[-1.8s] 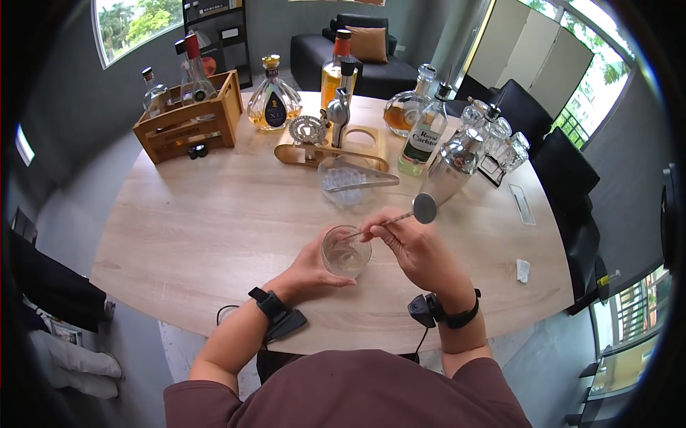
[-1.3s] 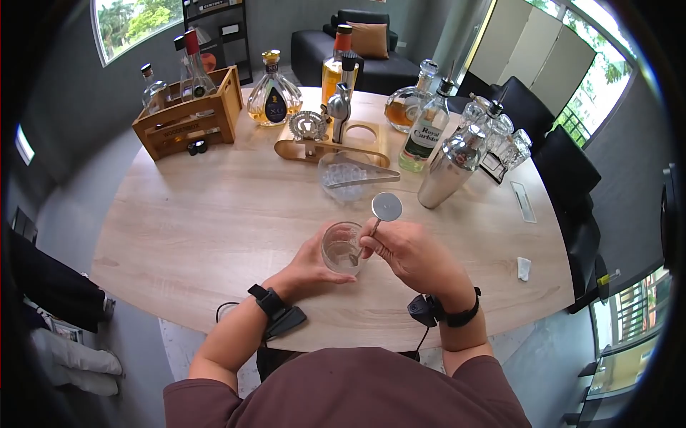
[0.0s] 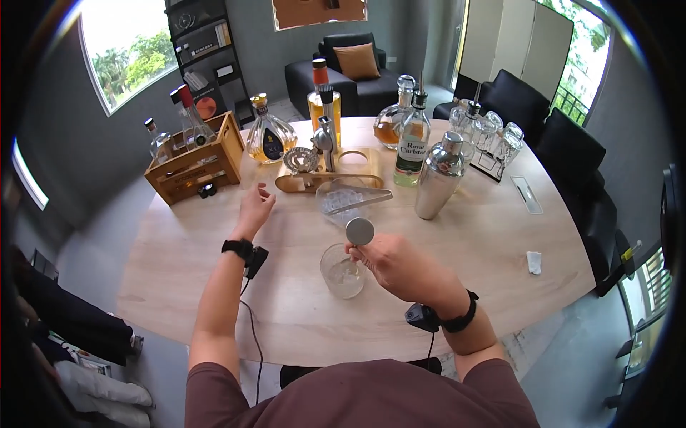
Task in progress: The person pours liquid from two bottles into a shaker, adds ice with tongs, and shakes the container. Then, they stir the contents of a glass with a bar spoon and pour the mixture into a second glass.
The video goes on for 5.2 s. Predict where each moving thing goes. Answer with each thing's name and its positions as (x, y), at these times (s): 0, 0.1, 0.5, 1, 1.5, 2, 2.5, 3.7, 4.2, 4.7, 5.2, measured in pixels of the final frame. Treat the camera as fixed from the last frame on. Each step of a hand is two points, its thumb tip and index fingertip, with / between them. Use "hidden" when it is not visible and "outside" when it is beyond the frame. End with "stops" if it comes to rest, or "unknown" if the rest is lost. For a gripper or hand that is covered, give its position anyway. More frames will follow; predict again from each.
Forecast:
twisted metal bar spoon: (353, 257) (351, 259) (345, 261) (345, 262) (353, 243) (352, 247) (349, 271) (348, 274) (354, 267) (354, 259) (352, 274)
left hand: (277, 197)/(268, 186) (281, 188)/(268, 179) (282, 185)/(278, 183) (282, 192)/(275, 188) (324, 305)/(333, 247) (345, 299)/(345, 250) (336, 295)/(331, 242) (338, 298)/(331, 246) stops
right hand: (357, 254)/(350, 248) (355, 257)/(354, 252) (350, 262)/(349, 256) (349, 261)/(346, 253) (345, 248)/(351, 246) (345, 250)/(352, 250) (339, 277)/(345, 271) (338, 282)/(341, 275) (350, 282)/(342, 266) (350, 272)/(343, 258) (346, 277)/(348, 271)

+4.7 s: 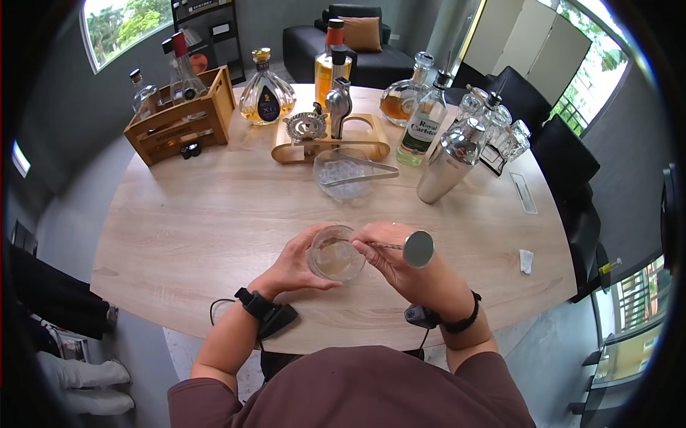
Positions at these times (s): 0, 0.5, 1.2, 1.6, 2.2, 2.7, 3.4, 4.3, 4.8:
twisted metal bar spoon: (370, 245) (366, 262) (361, 267) (373, 250) (368, 252) (369, 272) (363, 261) (370, 256) (371, 268)
right hand: (363, 259)/(358, 243) (359, 265)/(360, 257) (354, 276)/(353, 268) (358, 263)/(357, 254) (356, 268)/(356, 258) (366, 281)/(359, 270) (354, 271)/(346, 257) (359, 265)/(350, 253) (365, 273)/(356, 264)

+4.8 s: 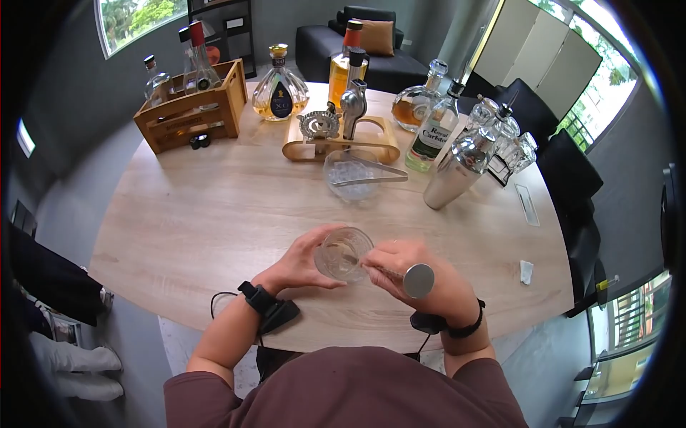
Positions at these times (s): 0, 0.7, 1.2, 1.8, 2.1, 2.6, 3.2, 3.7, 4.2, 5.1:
twisted metal bar spoon: (379, 269) (382, 252) (376, 274) (378, 268) (381, 265) (386, 261) (390, 271) (382, 275) (389, 268) (383, 283)

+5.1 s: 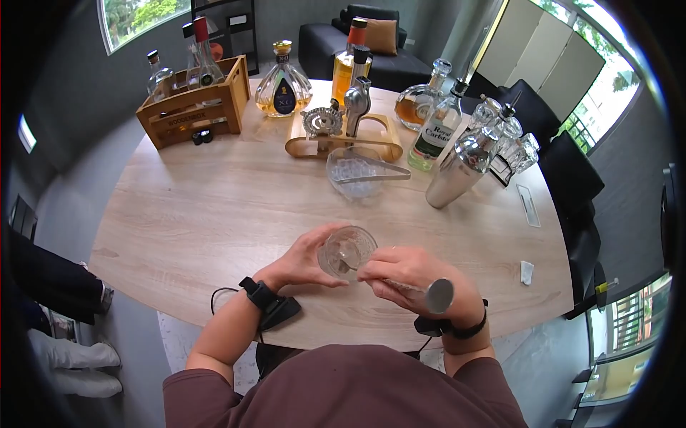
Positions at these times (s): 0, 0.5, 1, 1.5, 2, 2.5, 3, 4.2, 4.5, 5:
twisted metal bar spoon: (386, 280) (393, 261) (387, 275) (382, 269) (403, 275) (433, 267) (429, 271) (465, 230) (421, 218) (297, 173)
left hand: (344, 285)/(350, 227) (345, 284)/(349, 226) (345, 284)/(351, 227) (345, 284)/(352, 226) (345, 284)/(351, 226) (344, 281)/(349, 224) (344, 285)/(350, 227) (280, 195)/(284, 180) (346, 240)/(359, 214) (208, 110)/(231, 117)
right hand: (374, 282)/(365, 274) (383, 266)/(376, 256) (374, 283)/(365, 275) (378, 271)/(370, 262) (389, 281)/(376, 275) (415, 272)/(405, 260) (415, 272)/(403, 264) (441, 235)/(431, 229) (447, 215)/(420, 209) (388, 293)/(352, 309)

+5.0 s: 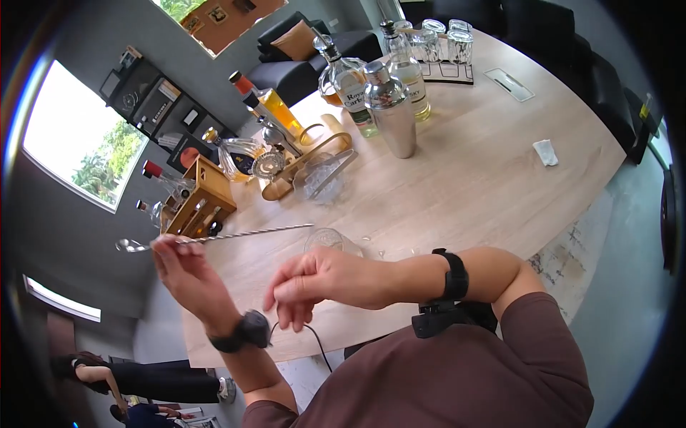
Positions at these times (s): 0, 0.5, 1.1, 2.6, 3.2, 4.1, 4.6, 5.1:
twisted metal bar spoon: (220, 238) (229, 181) (247, 161) (248, 145) (236, 159) (209, 170) (209, 170) (274, 214)
left hand: (153, 246)/(165, 240) (207, 164)/(216, 175) (234, 148)/(237, 159) (246, 135)/(246, 144) (236, 147)/(239, 156) (266, 252)/(270, 249) (271, 240)/(273, 239) (256, 172)/(258, 179)
right hand: (276, 287)/(267, 306) (344, 186)/(330, 186) (346, 205)/(337, 194) (337, 242)/(331, 221) (332, 243)/(332, 226) (336, 236)/(324, 229) (337, 249)/(322, 244) (337, 248)/(324, 241)

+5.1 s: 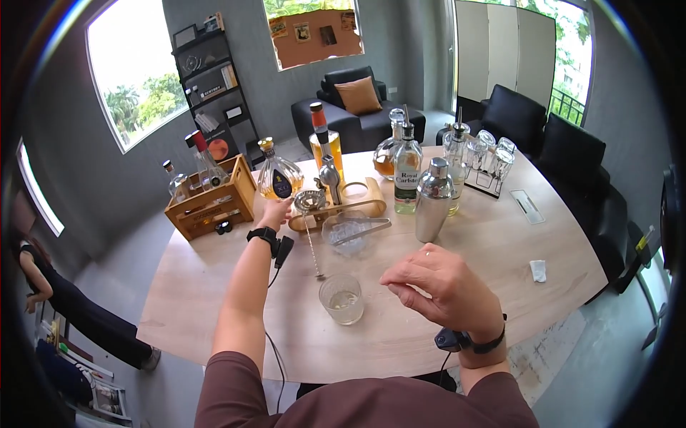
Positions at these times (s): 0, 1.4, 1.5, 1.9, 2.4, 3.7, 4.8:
twisted metal bar spoon: (311, 244) (271, 201) (268, 198) (287, 201) (290, 191) (292, 190) (277, 191)
left hand: (291, 198)/(289, 205) (263, 193)/(266, 196) (263, 193)/(267, 195) (277, 185)/(280, 189) (276, 175)/(280, 181) (279, 174)/(283, 176) (271, 172)/(276, 176)
right hand: (393, 291)/(388, 283) (380, 284)/(374, 277) (380, 285)/(375, 278) (379, 288)/(376, 279) (378, 291)/(377, 281) (371, 290)/(375, 282) (371, 294)/(366, 285)

